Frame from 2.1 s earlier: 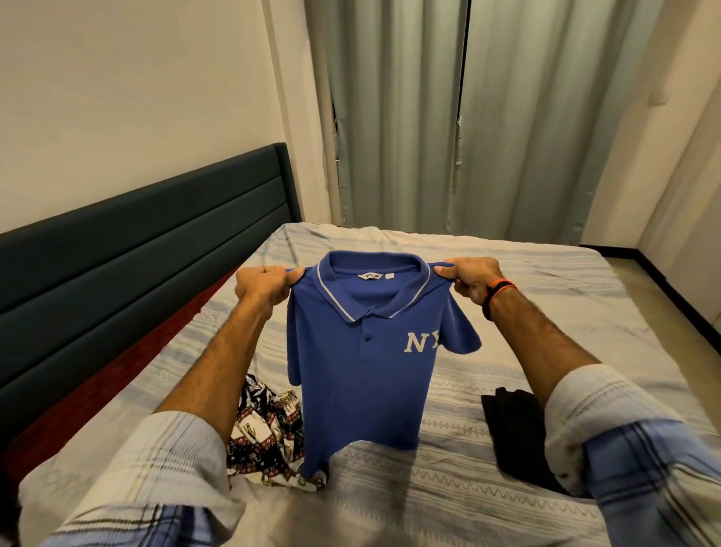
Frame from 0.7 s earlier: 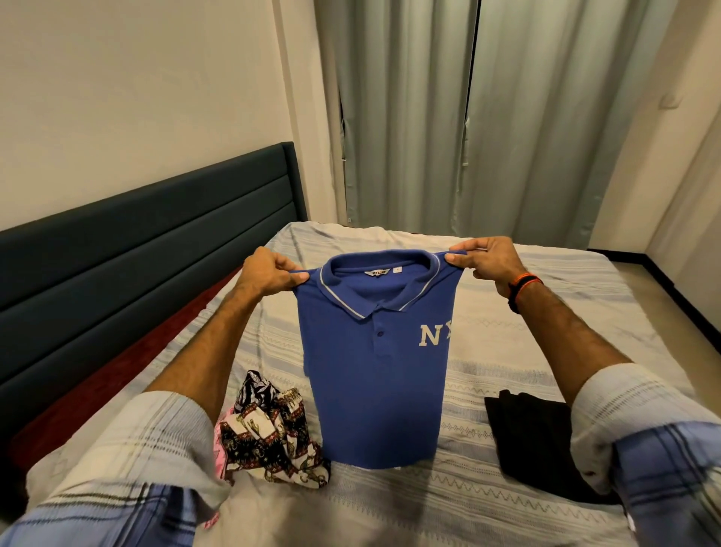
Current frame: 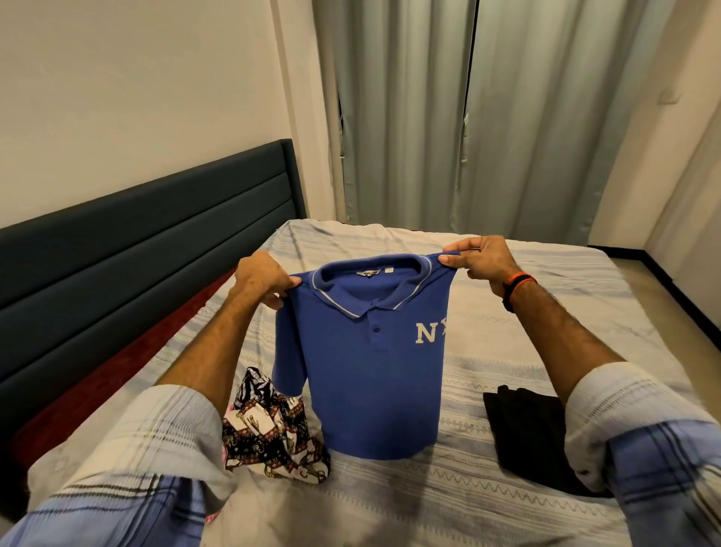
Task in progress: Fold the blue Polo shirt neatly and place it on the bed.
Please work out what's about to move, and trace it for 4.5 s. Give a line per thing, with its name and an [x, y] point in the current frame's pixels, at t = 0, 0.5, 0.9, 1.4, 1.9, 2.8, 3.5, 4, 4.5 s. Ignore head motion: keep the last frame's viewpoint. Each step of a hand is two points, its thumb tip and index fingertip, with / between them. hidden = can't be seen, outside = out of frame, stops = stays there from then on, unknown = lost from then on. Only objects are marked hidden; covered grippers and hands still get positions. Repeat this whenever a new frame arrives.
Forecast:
blue polo shirt: [370, 355] [368, 354] [371, 357] [375, 355] [382, 325] [394, 254] [381, 431] [380, 459] [381, 463]
left hand: [299, 275]/[286, 289] [300, 262]/[290, 257] [299, 266]/[300, 267] [301, 253]/[297, 250] [308, 239]/[311, 239] [333, 239]/[338, 239] [321, 516]/[323, 510] outside outside
right hand: [440, 257]/[445, 254] [445, 257]/[450, 255] [445, 257]/[447, 253] [453, 252]/[454, 247] [468, 236]/[461, 232] [460, 231]/[465, 226] [437, 528]/[438, 517] outside outside

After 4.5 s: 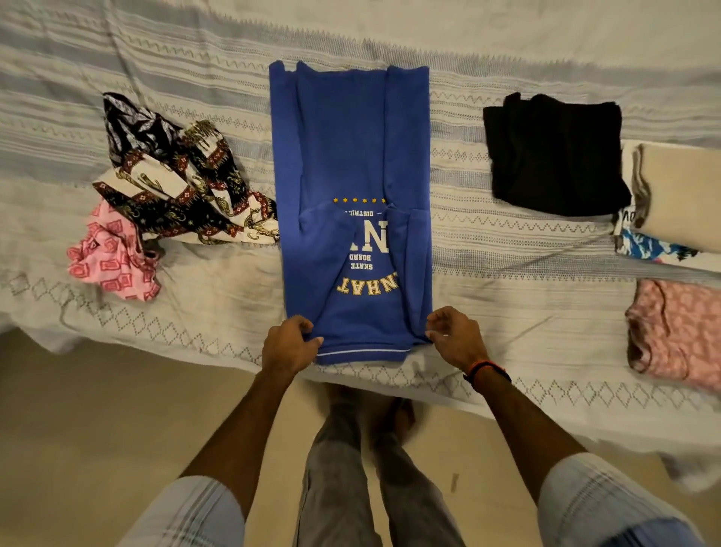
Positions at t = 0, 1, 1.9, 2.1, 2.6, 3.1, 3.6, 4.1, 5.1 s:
blue polo shirt: [353, 212] [362, 199] [358, 206] [356, 208] [355, 207] [356, 206] [360, 201] [362, 207] [362, 193]
left hand: [321, 339]/[308, 329] [427, 227]/[404, 221] [336, 276]/[331, 278] [332, 285]/[327, 287] [328, 295]/[319, 291] [365, 235]/[348, 233] [371, 234]/[360, 226] [387, 194]/[376, 193] [397, 118]/[382, 121]
right hand: [431, 335]/[431, 323] [404, 301]/[423, 280] [410, 337]/[405, 323] [400, 334]/[406, 315] [418, 345]/[415, 327] [395, 340]/[403, 309] [410, 282]/[415, 272] [419, 213]/[430, 204] [426, 130]/[432, 125]

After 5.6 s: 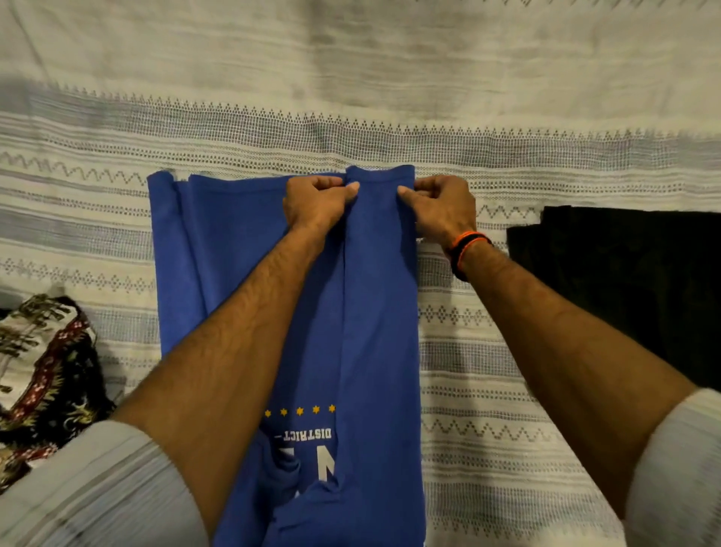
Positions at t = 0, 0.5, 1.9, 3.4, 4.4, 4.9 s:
blue polo shirt: [304, 389] [305, 389] [293, 481] [268, 489] [262, 518] [271, 507]
left hand: [363, 185]/[348, 187] [322, 179]/[303, 168] outside/[239, 529] outside outside outside
right hand: [399, 187]/[408, 186] [383, 179]/[408, 168] outside/[337, 524] outside/[256, 544] outside outside

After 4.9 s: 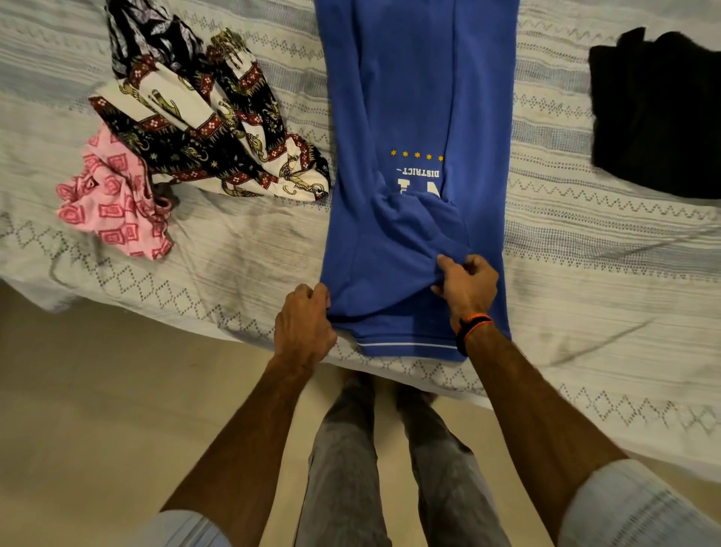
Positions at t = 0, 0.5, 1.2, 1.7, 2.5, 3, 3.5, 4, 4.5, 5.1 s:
blue polo shirt: [417, 169] [420, 169] [421, 168] [420, 165] [423, 155] [422, 158] [422, 152] [425, 128] [424, 125] [425, 138]
left hand: [324, 320]/[324, 302] [346, 294]/[347, 275] [359, 307]/[360, 258] [363, 222]/[355, 204] [368, 105]/[347, 100] [374, 101]/[375, 97] [355, 35]/[353, 29] outside outside outside
right hand: [439, 255]/[449, 264] [423, 244]/[440, 243] [422, 274]/[448, 278] [411, 226]/[419, 216] [379, 182]/[391, 178] [392, 158]/[412, 158] [394, 74]/[409, 69] outside/[374, 7] outside outside

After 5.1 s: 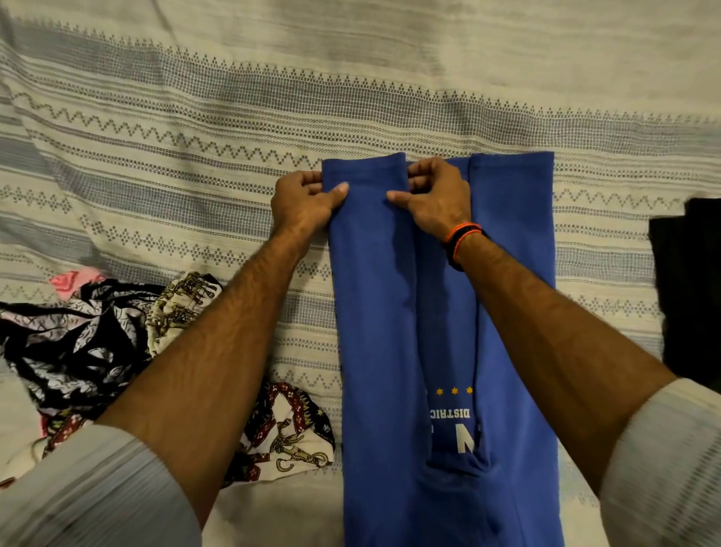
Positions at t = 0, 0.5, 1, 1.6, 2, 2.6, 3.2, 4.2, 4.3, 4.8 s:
blue polo shirt: [448, 383] [445, 378] [444, 375] [451, 397] [452, 475] [452, 479] [448, 466] [462, 531] [464, 545] outside
left hand: [345, 186]/[328, 181] [360, 187]/[331, 174] [376, 177]/[347, 167] [388, 217]/[376, 184] [365, 403]/[380, 375] [385, 420]/[392, 378] [419, 407]/[356, 295] [357, 434]/[363, 407] [353, 475]/[363, 446] outside
right hand: [390, 190]/[407, 175] [413, 185]/[423, 169] [513, 174]/[556, 149] [538, 205]/[544, 189] [569, 395]/[552, 375] [520, 415]/[524, 387] [467, 378]/[521, 293] [602, 438]/[575, 407] [611, 478]/[581, 445] outside

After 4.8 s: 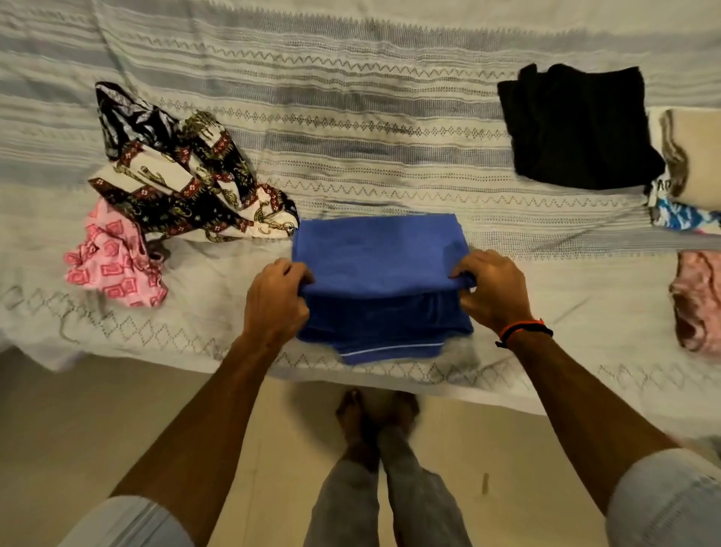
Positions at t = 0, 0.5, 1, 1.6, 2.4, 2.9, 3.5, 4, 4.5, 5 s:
blue polo shirt: [381, 288] [381, 294] [379, 294] [379, 294] [382, 297] [393, 218] [391, 293] [391, 293] [390, 292] [427, 300]
left hand: [298, 300]/[306, 284] [312, 351]/[317, 337] [380, 293]/[353, 248] [377, 294]/[351, 253] [345, 286]/[312, 287] [338, 238]/[324, 229] [320, 315]/[312, 295] [349, 289]/[322, 292] [341, 289]/[325, 277] [358, 296]/[345, 276]
right hand: [471, 295]/[458, 280] [465, 338]/[452, 329] [384, 286]/[400, 242] [384, 291]/[406, 248] [423, 276]/[450, 273] [454, 223]/[462, 215] [470, 308]/[472, 295] [437, 282]/[459, 281] [442, 279]/[451, 266] [504, 295]/[506, 279]

